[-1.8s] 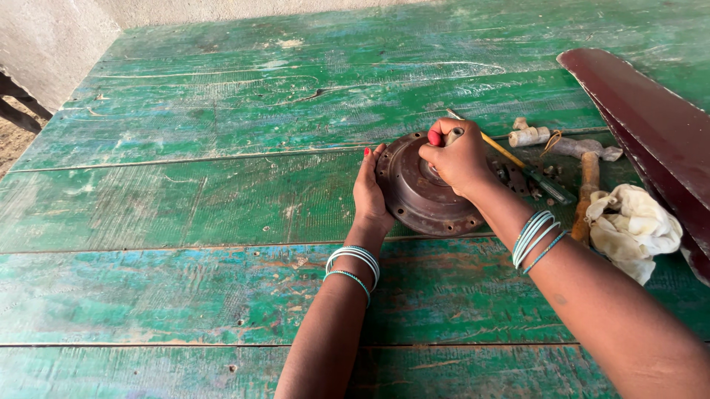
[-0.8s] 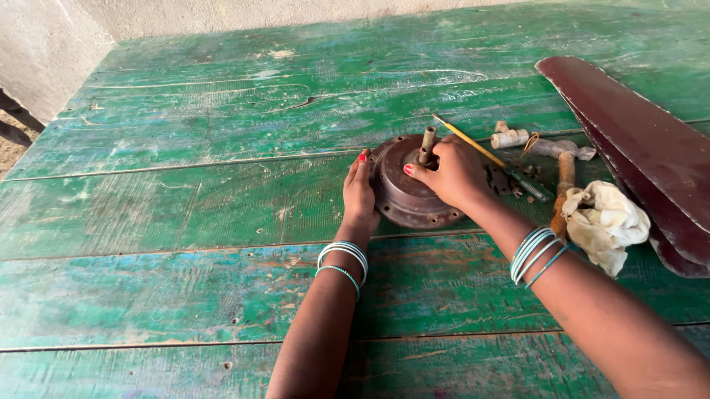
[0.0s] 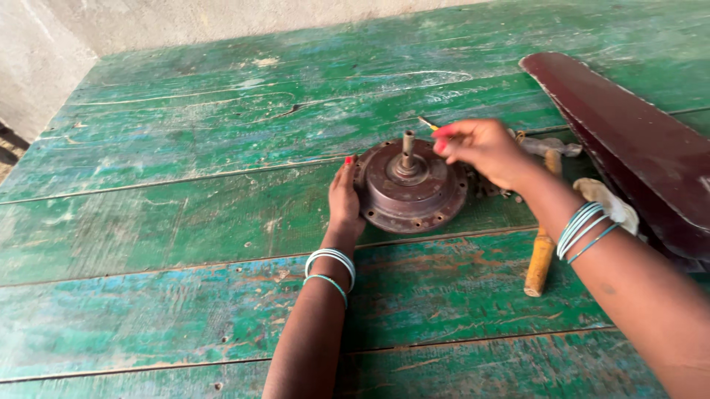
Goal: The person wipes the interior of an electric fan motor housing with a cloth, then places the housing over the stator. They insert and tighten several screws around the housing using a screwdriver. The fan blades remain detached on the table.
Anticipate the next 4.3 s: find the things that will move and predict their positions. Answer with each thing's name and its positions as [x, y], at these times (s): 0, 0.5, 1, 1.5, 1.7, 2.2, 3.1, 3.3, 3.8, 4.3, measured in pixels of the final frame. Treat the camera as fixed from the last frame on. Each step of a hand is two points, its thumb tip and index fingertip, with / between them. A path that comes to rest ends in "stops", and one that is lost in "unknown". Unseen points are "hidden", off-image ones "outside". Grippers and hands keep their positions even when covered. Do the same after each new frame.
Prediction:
yellow screwdriver with green handle: [430, 125] [430, 125] [430, 125] [430, 125] [430, 125] [473, 160] [439, 150] stops
left hand: [349, 163]/[358, 153] [352, 165]/[351, 158] [540, 239]/[544, 228] [522, 226]/[520, 219] [519, 224]/[516, 218] [518, 226]/[517, 219] [502, 249]/[498, 240] stops
right hand: [444, 147]/[437, 138] [504, 147]/[502, 146] [529, 153]/[531, 146] [536, 161]/[530, 156] [524, 185]/[542, 189] [519, 196]/[560, 186] [520, 177]/[527, 179] [551, 189]/[541, 180] [526, 189]/[518, 180] [555, 159]/[535, 153]

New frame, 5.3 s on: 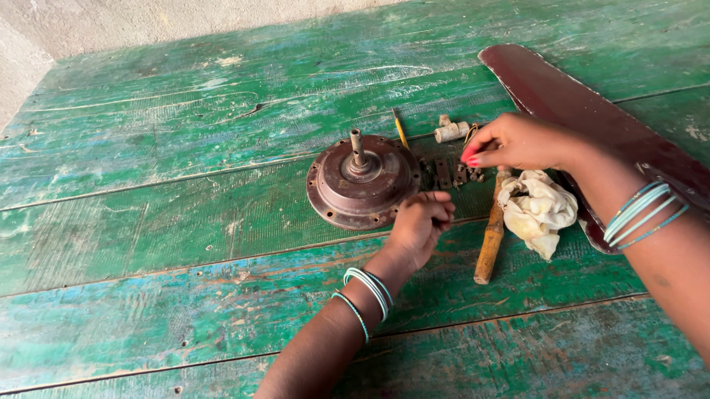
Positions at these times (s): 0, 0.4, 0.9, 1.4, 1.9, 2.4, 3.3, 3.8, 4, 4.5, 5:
small metal screw: hidden hidden hidden [477, 136] [436, 170] [428, 172] hidden hidden hidden hidden hidden
left hand: [444, 211]/[450, 195] [461, 231]/[468, 219] [461, 230]/[468, 223] [462, 228]/[465, 222] [430, 179]/[444, 174] [425, 179]/[439, 166] [444, 202]/[451, 195] [443, 206]/[448, 201] [446, 211]/[451, 204] stops
right hand: [475, 165]/[471, 164] [496, 156]/[489, 152] [475, 154]/[468, 150] [486, 133]/[479, 137] [438, 166]/[434, 173] [442, 171]/[431, 173] [482, 158]/[483, 158] [480, 165]/[481, 152] [481, 164]/[476, 154] [483, 171]/[477, 159] [485, 171]/[474, 158]

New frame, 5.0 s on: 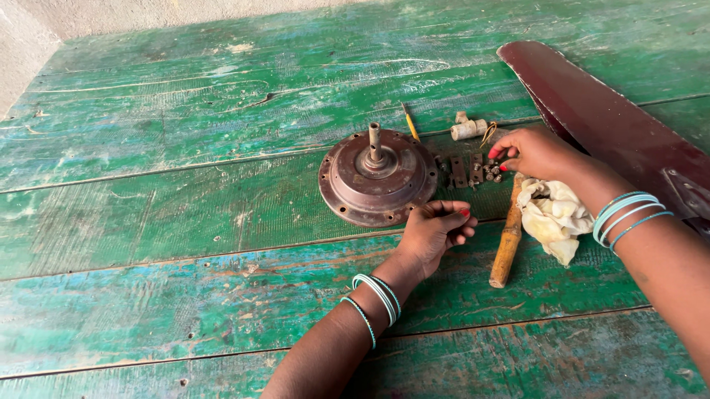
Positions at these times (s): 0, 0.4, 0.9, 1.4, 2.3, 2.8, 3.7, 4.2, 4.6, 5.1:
small metal screw: hidden hidden hidden hidden hidden [450, 212] [444, 167] [441, 158] [447, 165] [452, 174]
small metal screw: hidden hidden [496, 161] [463, 194] [462, 190] [474, 183] [467, 186] [463, 187] [451, 183] [463, 179]
left hand: [463, 213]/[467, 207] [460, 211]/[465, 205] [459, 210]/[464, 203] [455, 193]/[467, 182] [454, 192]/[460, 194] [447, 193]/[474, 181] [407, 168]/[444, 157] [397, 164]/[441, 146] [432, 182]/[447, 153] [450, 185]/[454, 161]
right hand: [504, 171]/[492, 157] [499, 175]/[489, 166] [506, 163]/[494, 156] [477, 198]/[468, 188] [473, 195]/[457, 185] [485, 183]/[473, 173] [451, 199]/[454, 200] [448, 200]/[440, 189] [457, 190]/[451, 178] [465, 187]/[464, 173]

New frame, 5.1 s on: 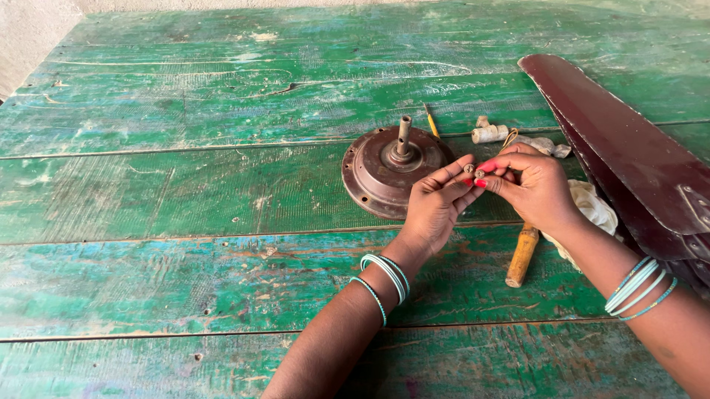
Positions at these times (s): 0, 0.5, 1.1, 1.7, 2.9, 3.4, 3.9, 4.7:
small metal screw: [469, 168] [486, 194] [494, 219] [494, 219] hidden hidden hidden hidden
small metal screw: [479, 174] [509, 155] hidden hidden [451, 187] [438, 196] [460, 163] [448, 184]
left hand: [467, 179]/[472, 157] [487, 204]/[491, 190] [495, 229]/[497, 217] [497, 229]/[499, 217] [323, 150]/[325, 151] [320, 159]/[322, 158] [332, 150]/[329, 148] [330, 143]/[335, 144]
right hand: [481, 182]/[481, 169] [510, 165]/[508, 161] [518, 173]/[517, 164] [491, 187]/[483, 172] [456, 187]/[450, 185] [444, 201]/[436, 192] [468, 163]/[463, 160] [456, 190]/[449, 181]

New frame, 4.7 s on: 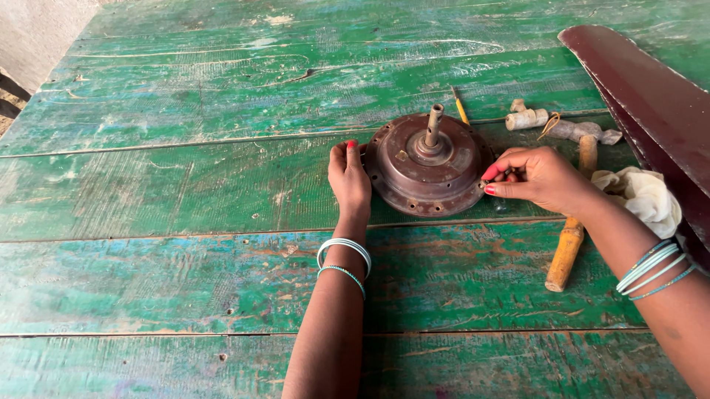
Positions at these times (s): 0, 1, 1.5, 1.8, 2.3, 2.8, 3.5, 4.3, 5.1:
small metal screw: [483, 185] [524, 151] [496, 181] [482, 196] [478, 191] stops
left hand: [352, 143]/[357, 143] [381, 131]/[382, 124] [445, 169]/[457, 172] [353, 148]/[368, 161] [366, 152]/[363, 171] [367, 155]/[363, 168] stops
right hand: [491, 192]/[483, 182] [533, 149]/[520, 145] [492, 170]/[482, 165] [487, 206]/[476, 192] [486, 194]/[480, 187] [498, 184]/[486, 173] [479, 194]/[478, 186] [487, 194]/[482, 186] [485, 192]/[479, 182]

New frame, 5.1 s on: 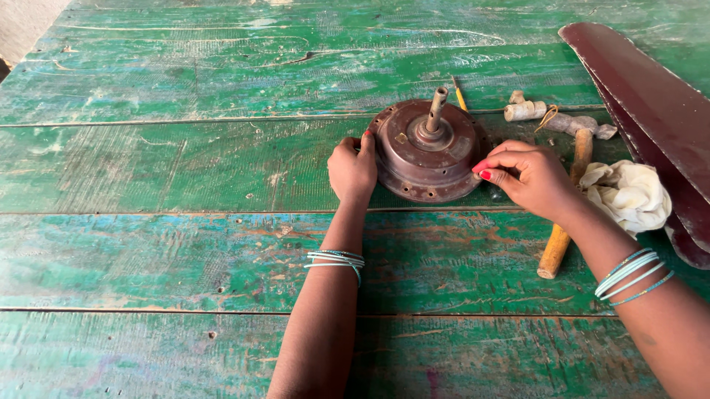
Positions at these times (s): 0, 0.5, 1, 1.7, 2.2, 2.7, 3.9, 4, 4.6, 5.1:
yellow screwdriver with green handle: [466, 111] [466, 111] [466, 111] [466, 111] [466, 111] [466, 111] [624, 88] [628, 89] [605, 90] [601, 104]
right hand: [483, 176]/[478, 167] [486, 181]/[472, 168] [483, 176]/[484, 169] [477, 181]/[479, 168] [482, 175]/[492, 170] [508, 153]/[511, 147] outside outside outside/[681, 64] outside/[694, 73]

